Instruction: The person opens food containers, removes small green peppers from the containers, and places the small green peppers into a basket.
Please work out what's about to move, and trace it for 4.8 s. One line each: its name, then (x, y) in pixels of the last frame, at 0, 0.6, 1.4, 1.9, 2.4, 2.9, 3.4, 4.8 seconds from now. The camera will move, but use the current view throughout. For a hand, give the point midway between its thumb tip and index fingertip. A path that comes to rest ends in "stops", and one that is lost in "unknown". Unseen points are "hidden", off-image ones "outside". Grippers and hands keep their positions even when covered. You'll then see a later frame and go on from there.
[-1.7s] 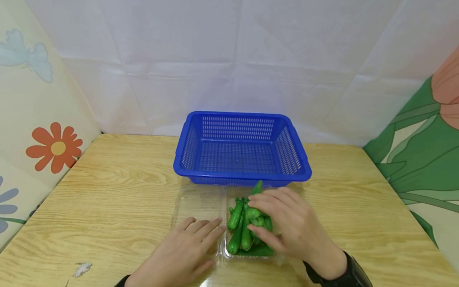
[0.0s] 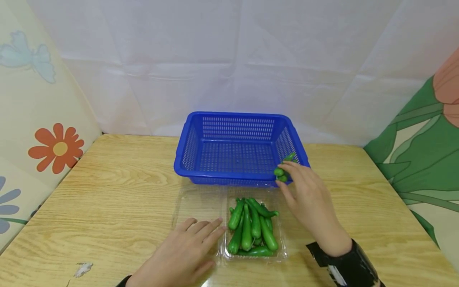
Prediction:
pair of small green peppers: (283, 170) (261, 168) stops
right hand: (289, 175) (291, 174) (277, 187) (266, 210) (262, 230) (253, 242) (252, 246) (255, 230)

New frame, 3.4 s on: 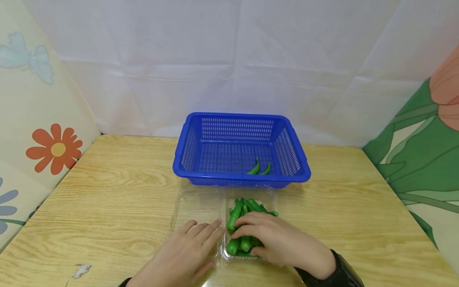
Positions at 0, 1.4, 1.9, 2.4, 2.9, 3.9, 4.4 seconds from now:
pair of small green peppers: (249, 230) (245, 223) (246, 212) (246, 210) (243, 207) (263, 183) (269, 177)
right hand: (251, 247) (254, 230) (255, 215) (255, 212) (254, 209) (279, 190) (283, 182)

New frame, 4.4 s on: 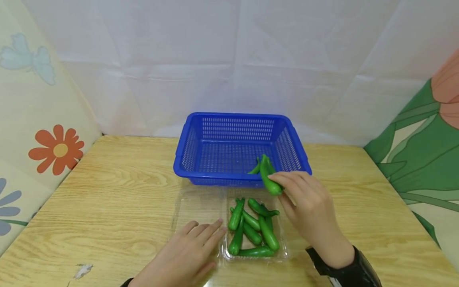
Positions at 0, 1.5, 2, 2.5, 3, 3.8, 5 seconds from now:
pair of small green peppers: (270, 177) (286, 167) (288, 168) (265, 169) stops
right hand: (284, 181) (301, 174) (301, 174) (300, 173) (297, 177) (278, 190) (268, 206)

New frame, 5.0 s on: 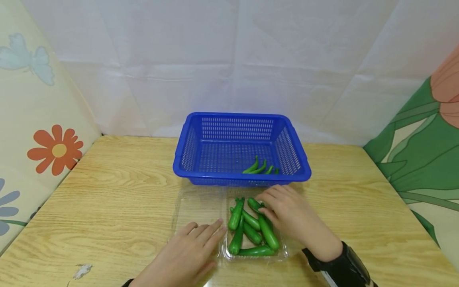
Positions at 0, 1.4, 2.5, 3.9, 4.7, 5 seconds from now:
small dark green pepper: (257, 206) (257, 208) (254, 208) (248, 210) (245, 206) (246, 204)

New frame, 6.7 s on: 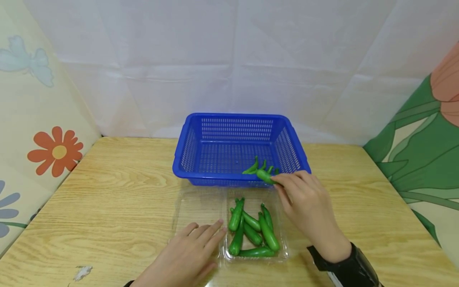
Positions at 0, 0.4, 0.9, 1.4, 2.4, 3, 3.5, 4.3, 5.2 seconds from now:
small dark green pepper: (268, 178) (273, 175) (278, 170) (278, 170) (280, 172) (268, 169) stops
right hand: (285, 183) (287, 180) (294, 176) (296, 176) (295, 176) (291, 179) (280, 191) (268, 209) (264, 221)

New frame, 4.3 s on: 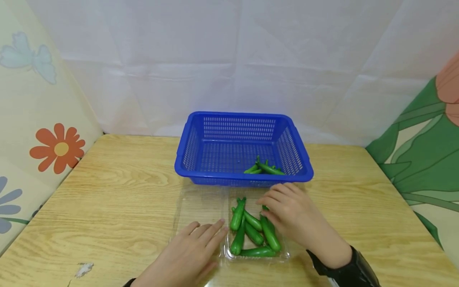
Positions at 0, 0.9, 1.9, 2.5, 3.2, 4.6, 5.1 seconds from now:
small green pepper: (270, 234) (270, 234) (270, 234) (270, 234) (267, 234) (257, 218) (259, 220)
right hand: (269, 209) (265, 221) (267, 232) (268, 233) (268, 234) (267, 228) (271, 221)

